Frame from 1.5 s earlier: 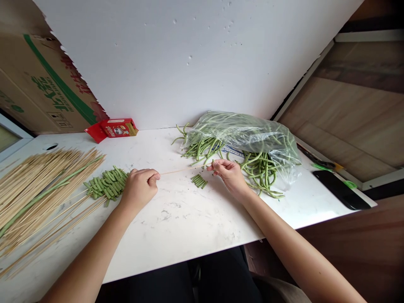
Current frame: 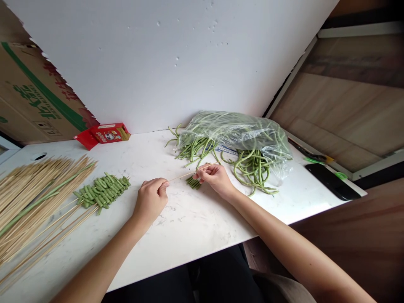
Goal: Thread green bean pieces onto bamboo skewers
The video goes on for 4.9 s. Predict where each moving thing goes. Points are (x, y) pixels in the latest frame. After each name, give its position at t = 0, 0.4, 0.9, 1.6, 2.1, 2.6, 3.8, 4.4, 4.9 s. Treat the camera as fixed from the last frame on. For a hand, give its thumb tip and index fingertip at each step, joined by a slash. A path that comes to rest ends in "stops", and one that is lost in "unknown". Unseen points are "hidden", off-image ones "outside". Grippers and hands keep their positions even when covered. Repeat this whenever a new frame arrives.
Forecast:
thin bamboo skewer: (179, 178) (179, 177) (177, 170) (175, 166) (176, 166) (177, 168) (176, 169) stops
short green bean piece: (197, 173) (197, 172) (189, 165) (186, 161) (185, 162) (186, 164) (185, 166) stops
short green bean piece: hidden hidden hidden (196, 183) (213, 155) (214, 153) (212, 156) (211, 157) (209, 158)
left hand: (162, 184)/(166, 188) (163, 183)/(167, 188) (159, 180)/(162, 184) (157, 177)/(159, 182) (156, 177)/(158, 182) (156, 178)/(159, 182) (154, 178)/(157, 182) (151, 180)/(155, 184) (151, 181)/(154, 184)
right hand: (195, 171)/(196, 174) (195, 171)/(196, 175) (196, 173)/(196, 171) (197, 183)/(197, 186) (214, 156)/(215, 153) (216, 156)/(216, 152) (215, 157)/(214, 153) (212, 158)/(213, 155) (211, 158)/(211, 156)

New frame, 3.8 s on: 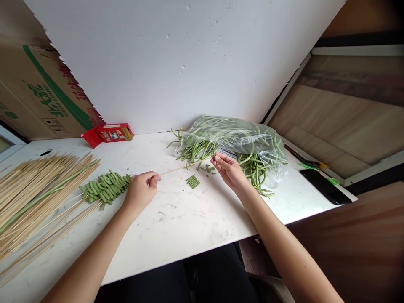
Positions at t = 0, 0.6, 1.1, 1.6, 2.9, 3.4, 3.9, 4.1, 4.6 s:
thin bamboo skewer: (178, 169) (176, 170) (176, 171) (176, 170) (179, 172) (179, 172) (183, 175) (184, 175) (181, 170)
short green bean piece: (187, 167) (185, 167) (184, 167) (184, 166) (189, 169) (190, 168) (195, 169) (196, 169) (192, 164)
short green bean piece: (213, 157) (212, 159) (210, 160) (211, 159) (208, 163) (205, 164) (201, 167) (199, 168) (195, 163)
left hand: (157, 177)/(159, 181) (155, 178)/(158, 182) (154, 179)/(157, 183) (155, 178)/(158, 182) (159, 180)/(162, 184) (160, 181)/(163, 184) (168, 183)/(169, 187) (169, 183)/(170, 188) (166, 180)/(168, 184)
right hand: (216, 158)/(215, 155) (214, 159)/(214, 156) (213, 159)/(212, 158) (213, 158)/(213, 157) (208, 161)/(207, 166) (206, 162)/(205, 168) (202, 165)/(203, 170) (200, 166)/(202, 172) (199, 167)/(198, 168)

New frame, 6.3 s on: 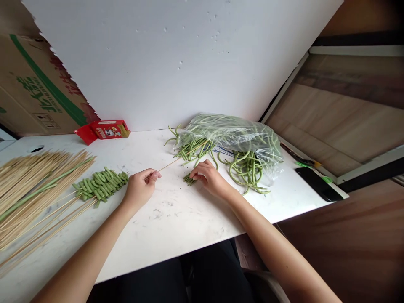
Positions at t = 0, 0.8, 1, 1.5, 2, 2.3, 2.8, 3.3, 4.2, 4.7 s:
short green bean piece: hidden (194, 178) (196, 171) (212, 155) stops
right hand: (196, 176)/(190, 180) (196, 176)/(197, 181) (199, 170)/(199, 174) (213, 153)/(212, 153) stops

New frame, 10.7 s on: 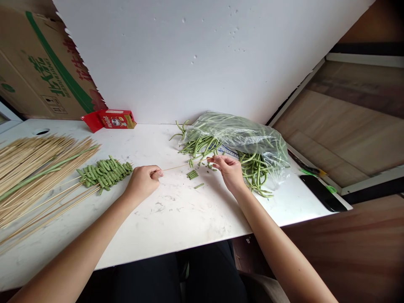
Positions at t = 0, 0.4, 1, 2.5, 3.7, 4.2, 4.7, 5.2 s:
short green bean piece: (192, 163) (192, 163) (198, 164) (193, 155) (196, 159) stops
short green bean piece: (212, 158) (212, 159) (201, 163) (195, 154) (198, 158) stops
short green bean piece: (199, 185) (199, 185) (199, 185) (197, 183) (219, 153) stops
right hand: (216, 155)/(212, 159) (216, 156)/(212, 159) (211, 158)/(207, 162) (199, 182)/(199, 182) (223, 152)/(220, 154) (223, 151)/(219, 154) (223, 152)/(219, 153) (222, 152)/(220, 157)

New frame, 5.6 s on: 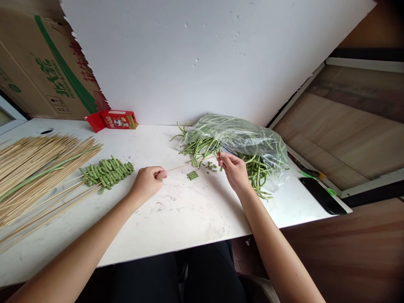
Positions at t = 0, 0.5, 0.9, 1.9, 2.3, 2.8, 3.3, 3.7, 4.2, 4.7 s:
short green bean piece: (219, 156) (218, 155) (216, 156) (203, 161) stops
right hand: (221, 153)/(218, 158) (220, 155)/(216, 157) (218, 156)/(215, 158) (203, 164)/(203, 163) (204, 164)/(202, 165) (202, 164)/(202, 165) (203, 165)/(202, 165) (202, 166)/(202, 164) (202, 164)/(204, 168) (203, 161)/(207, 168)

